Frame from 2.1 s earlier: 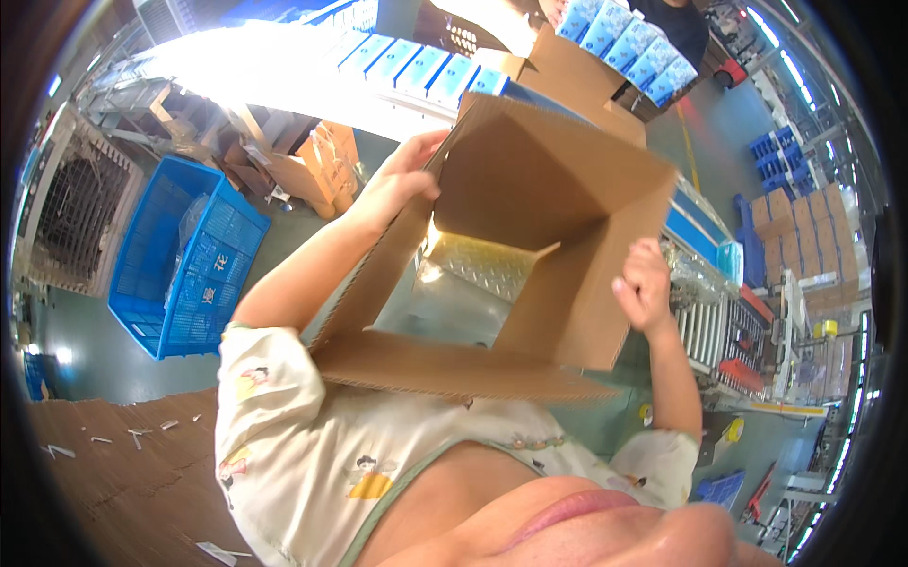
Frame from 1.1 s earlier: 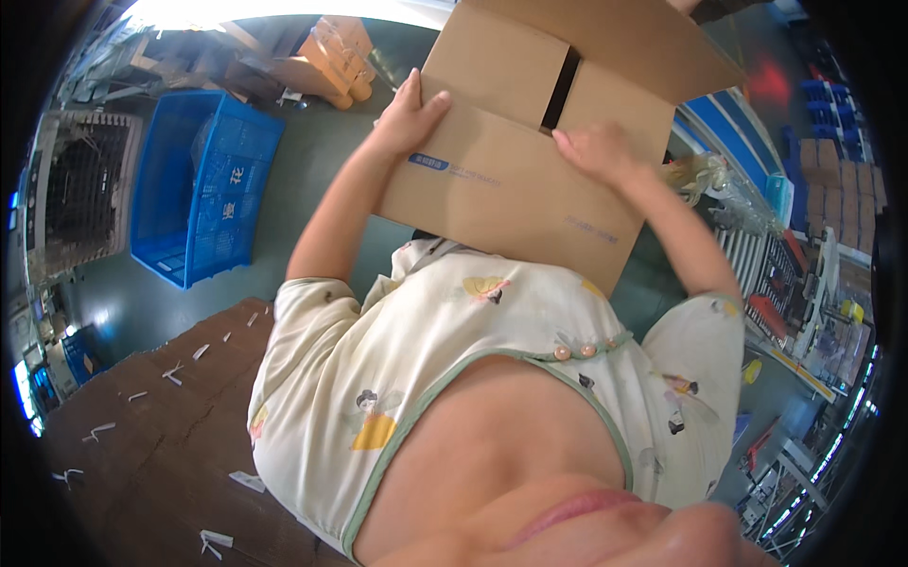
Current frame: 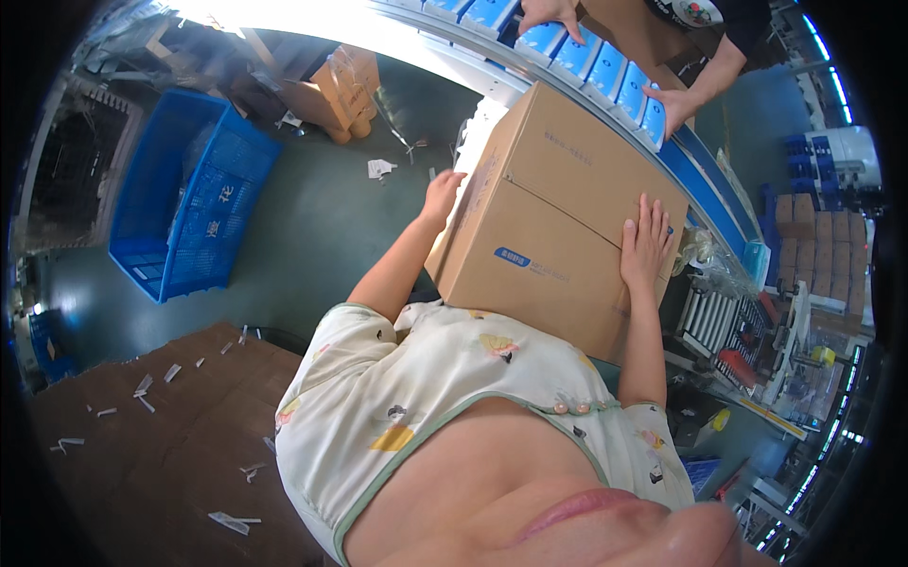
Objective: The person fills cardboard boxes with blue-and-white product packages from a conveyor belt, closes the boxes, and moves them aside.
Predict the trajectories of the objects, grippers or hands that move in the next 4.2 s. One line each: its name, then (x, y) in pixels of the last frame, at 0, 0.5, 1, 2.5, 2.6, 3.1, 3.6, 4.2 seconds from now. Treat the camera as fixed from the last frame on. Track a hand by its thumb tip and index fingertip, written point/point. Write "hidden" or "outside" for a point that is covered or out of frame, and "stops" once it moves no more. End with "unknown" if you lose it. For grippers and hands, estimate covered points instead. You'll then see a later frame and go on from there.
brown cardboard box: (556, 227) (548, 226) (560, 262) (554, 253) (541, 254) (550, 226) (519, 232) (539, 236)
left hand: (459, 176)/(465, 175) (436, 250)/(439, 257) (443, 254)/(450, 266) (437, 320)/(472, 313) (445, 330)/(469, 316) (486, 199)/(457, 169) (404, 187)/(385, 175) (458, 203)/(455, 187)
right hand: (630, 223)/(646, 197) (651, 233)/(675, 223) (673, 259)/(688, 242) (583, 332)/(572, 337) (647, 285)/(629, 285) (635, 248)/(636, 248) (638, 263)/(641, 262) (663, 274)/(651, 275)

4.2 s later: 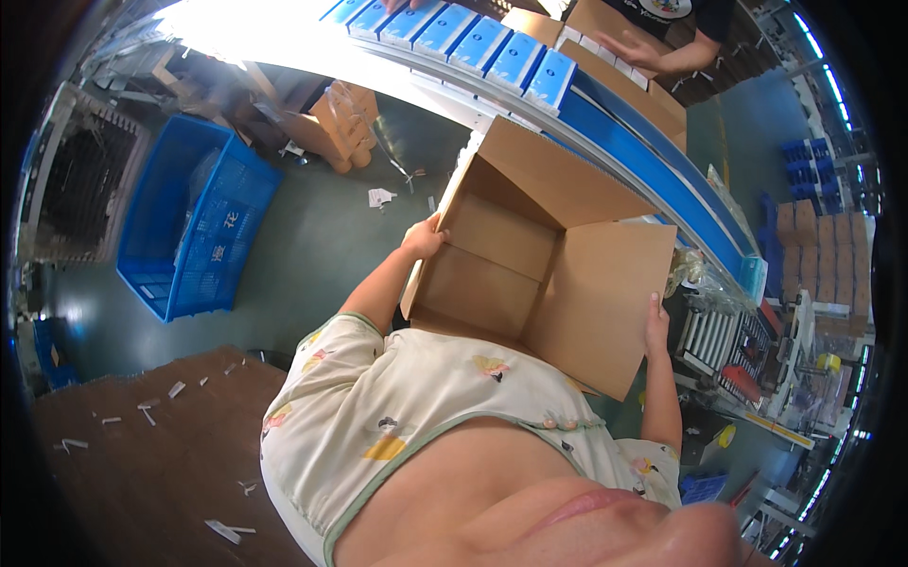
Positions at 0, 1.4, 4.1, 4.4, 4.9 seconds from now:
brown cardboard box: (528, 262) (493, 238) stops
row of five blue-and-white packages: hidden (395, 35) (385, 20) (397, 21) (508, 72)
left hand: (448, 232)/(445, 216) (345, 5)/(330, 7) unknown
right hand: (655, 296)/(643, 297) (685, 281)/(673, 288) (627, 208)/(651, 188) (634, 215)/(655, 194) (619, 154)/(637, 140)

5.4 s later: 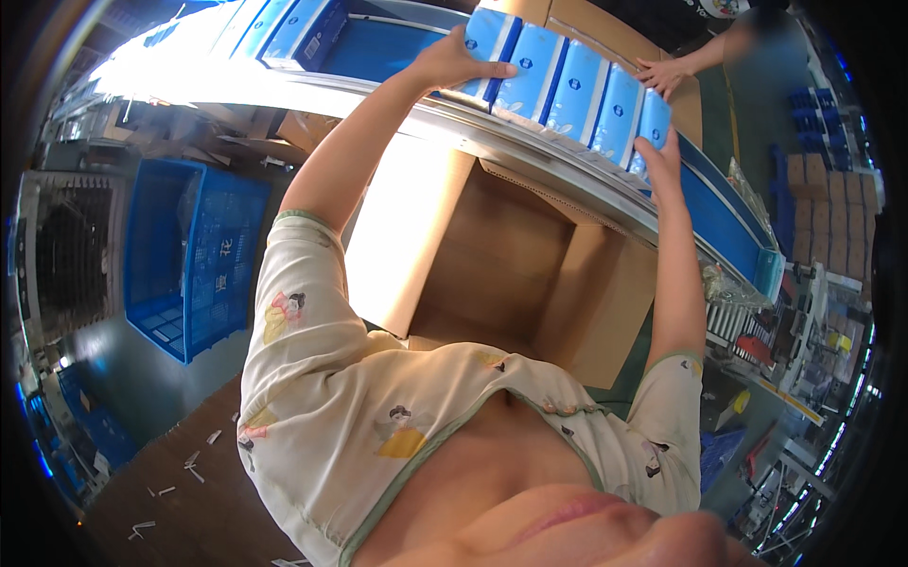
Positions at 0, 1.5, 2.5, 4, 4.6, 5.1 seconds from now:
row of five blue-and-white packages: (575, 94) (486, 321) stops
row of five blue-and-white packages: (238, 28) hidden (391, 40) (491, 289) (502, 288) (502, 288)
left hand: (513, 79)/(472, 34) (416, 257)/(412, 237) (324, 19)/(303, 10) (480, 267)/(469, 256) (464, 156)/(460, 137) (292, 28)/(287, 28)
right hand: (639, 136)/(659, 112) (585, 316)/(583, 305) (614, 262)/(608, 243) (519, 275)/(522, 270) (586, 264)/(579, 262) (608, 287)/(601, 297)

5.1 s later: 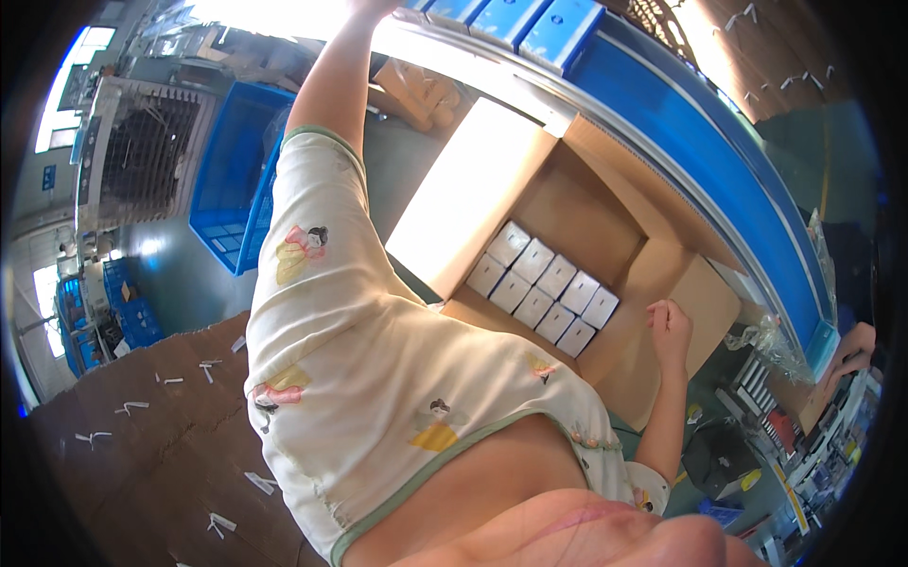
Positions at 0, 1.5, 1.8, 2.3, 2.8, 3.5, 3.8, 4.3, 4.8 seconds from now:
row of five blue-and-white packages: (457, 9) (600, 267) (572, 253) (571, 244) (581, 245) stops
row of five blue-and-white packages: hidden hidden hidden hidden hidden (575, 45) (672, 110) (651, 275) (597, 222)
left hand: outside (559, 248)/(527, 186) (564, 229)/(542, 202) (573, 219)/(567, 211) outside (501, 1)/outside (614, 76)/(598, 39) (588, 249)/(557, 140) (568, 214)/(576, 187)
right hand: (662, 304)/(653, 312) (640, 309)/(661, 292) (603, 251)/(620, 262) (591, 232)/(590, 234) (651, 276)/(641, 271) (718, 222)/(732, 200) (727, 157)/(736, 153) (707, 334)/(739, 315) (633, 267)/(649, 245)

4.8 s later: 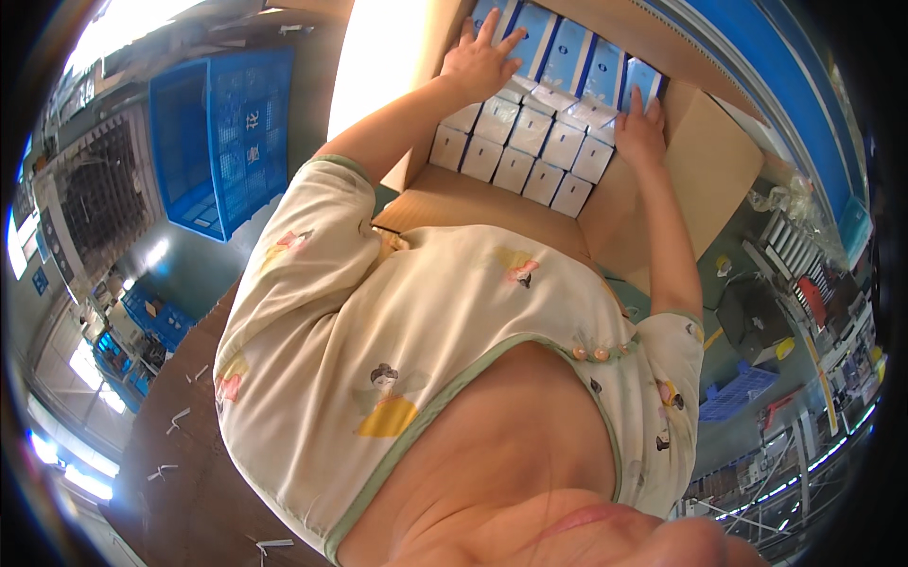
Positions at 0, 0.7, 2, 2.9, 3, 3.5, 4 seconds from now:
row of five blue-and-white packages: hidden hidden outside (543, 201) (513, 211) (516, 191) (502, 192)
left hand: (521, 60)/(522, 28) (519, 61)/(526, 44) outside (469, 156)/(432, 102) (475, 152)/(442, 127) outside unknown
right hand: (622, 111)/(637, 84) (596, 60)/(596, 48) (714, 16)/outside (622, 227)/(631, 202) (589, 205)/(595, 194) (568, 206)/(544, 167) (621, 135)/(608, 105)

